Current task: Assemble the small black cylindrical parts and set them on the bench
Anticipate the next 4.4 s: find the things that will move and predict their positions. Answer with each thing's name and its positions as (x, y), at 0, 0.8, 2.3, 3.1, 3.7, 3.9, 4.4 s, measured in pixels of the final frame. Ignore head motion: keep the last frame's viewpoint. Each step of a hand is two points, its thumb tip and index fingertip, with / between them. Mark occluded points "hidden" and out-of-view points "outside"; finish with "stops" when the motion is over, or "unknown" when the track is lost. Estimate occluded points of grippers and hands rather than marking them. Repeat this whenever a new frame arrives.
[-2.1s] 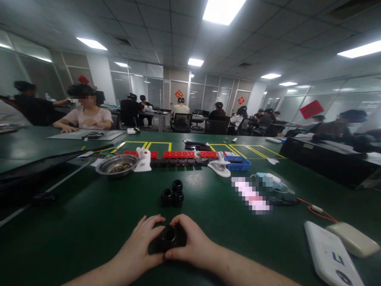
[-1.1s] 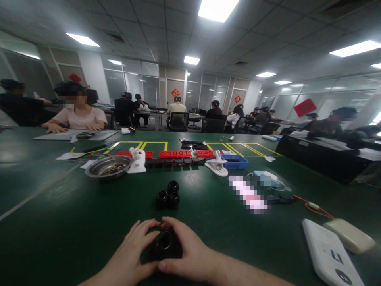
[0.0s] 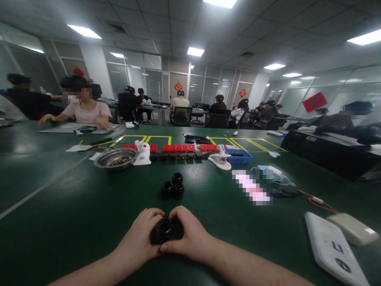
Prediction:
right hand: (163, 252)/(168, 219) (164, 246)/(163, 220) (165, 245)/(165, 212) (162, 248)/(171, 224) (165, 243)/(167, 223) (162, 253)/(168, 214) (164, 252)/(167, 214)

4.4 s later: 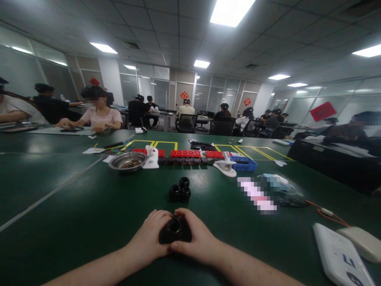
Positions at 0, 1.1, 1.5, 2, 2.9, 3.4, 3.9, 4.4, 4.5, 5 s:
right hand: (174, 249)/(176, 214) (173, 247)/(177, 216) (174, 244)/(174, 218) (173, 247)/(176, 215) (176, 246)/(176, 216) (172, 249)/(177, 217) (172, 248)/(177, 217) (171, 251)/(176, 218) (172, 248)/(176, 221) (172, 245)/(174, 222)

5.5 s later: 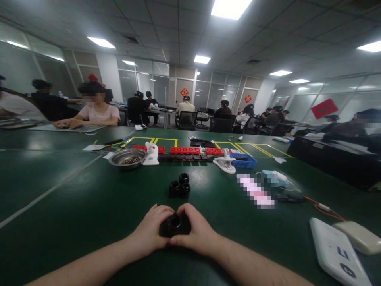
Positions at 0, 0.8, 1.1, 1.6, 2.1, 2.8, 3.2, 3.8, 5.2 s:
right hand: (170, 244)/(177, 215) (171, 241)/(175, 219) (170, 241)/(174, 218) (171, 240)/(174, 212) (172, 240)/(173, 216) (170, 242)/(175, 213) (171, 242)/(175, 209) (173, 237)/(174, 212) (174, 236)/(173, 215)

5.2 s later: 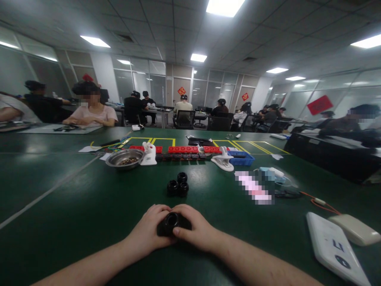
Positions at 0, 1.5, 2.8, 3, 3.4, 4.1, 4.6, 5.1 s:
right hand: (173, 235)/(171, 214) (176, 236)/(176, 207) (172, 242)/(171, 214) (170, 243)/(174, 208) (170, 243)/(174, 210) (172, 240)/(171, 211) (174, 238)/(172, 208) (177, 228)/(178, 199)

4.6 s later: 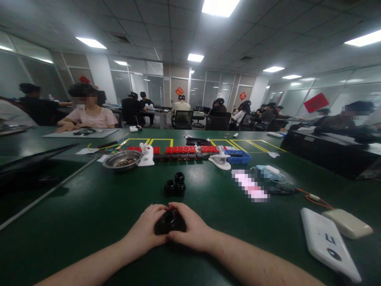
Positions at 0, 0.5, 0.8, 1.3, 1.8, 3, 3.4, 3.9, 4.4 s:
black cylindrical cable gland: (169, 221) (168, 221) (147, 221) (111, 217) (73, 213) (75, 209) stops
black cylindrical cable gland: (179, 178) (179, 178) (179, 178) (179, 178) (179, 178) (195, 179) (203, 219) (168, 227) (169, 225)
left hand: (170, 236)/(172, 217) (171, 236)/(171, 218) (150, 233)/(150, 214) unknown
right hand: (170, 236)/(169, 207) (173, 227)/(175, 198) (175, 222)/(177, 199) (176, 222)/(175, 200) (175, 225)/(174, 203) (188, 176)/(190, 177) (201, 227)/(194, 216) (161, 247)/(170, 219) (166, 243)/(169, 216)

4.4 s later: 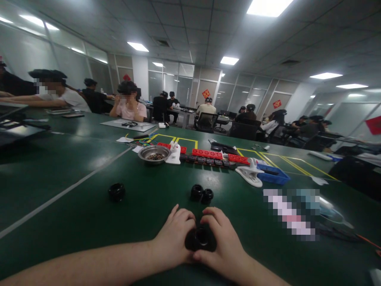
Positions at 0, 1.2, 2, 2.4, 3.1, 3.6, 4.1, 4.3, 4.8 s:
left hand: (199, 262)/(197, 235) (198, 251)/(199, 228) (198, 251)/(199, 226) (200, 253)/(197, 229) (199, 251)/(199, 225) (199, 252)/(200, 226) (201, 252)/(200, 225) (201, 253)/(197, 230) (200, 254)/(197, 229)
right hand: (196, 254)/(200, 226) (201, 249)/(198, 220) (200, 246)/(198, 224) (201, 240)/(200, 224) (203, 249)/(196, 219) (202, 247)/(197, 219) (202, 246)/(196, 217) (198, 248)/(199, 219) (197, 249)/(200, 223)

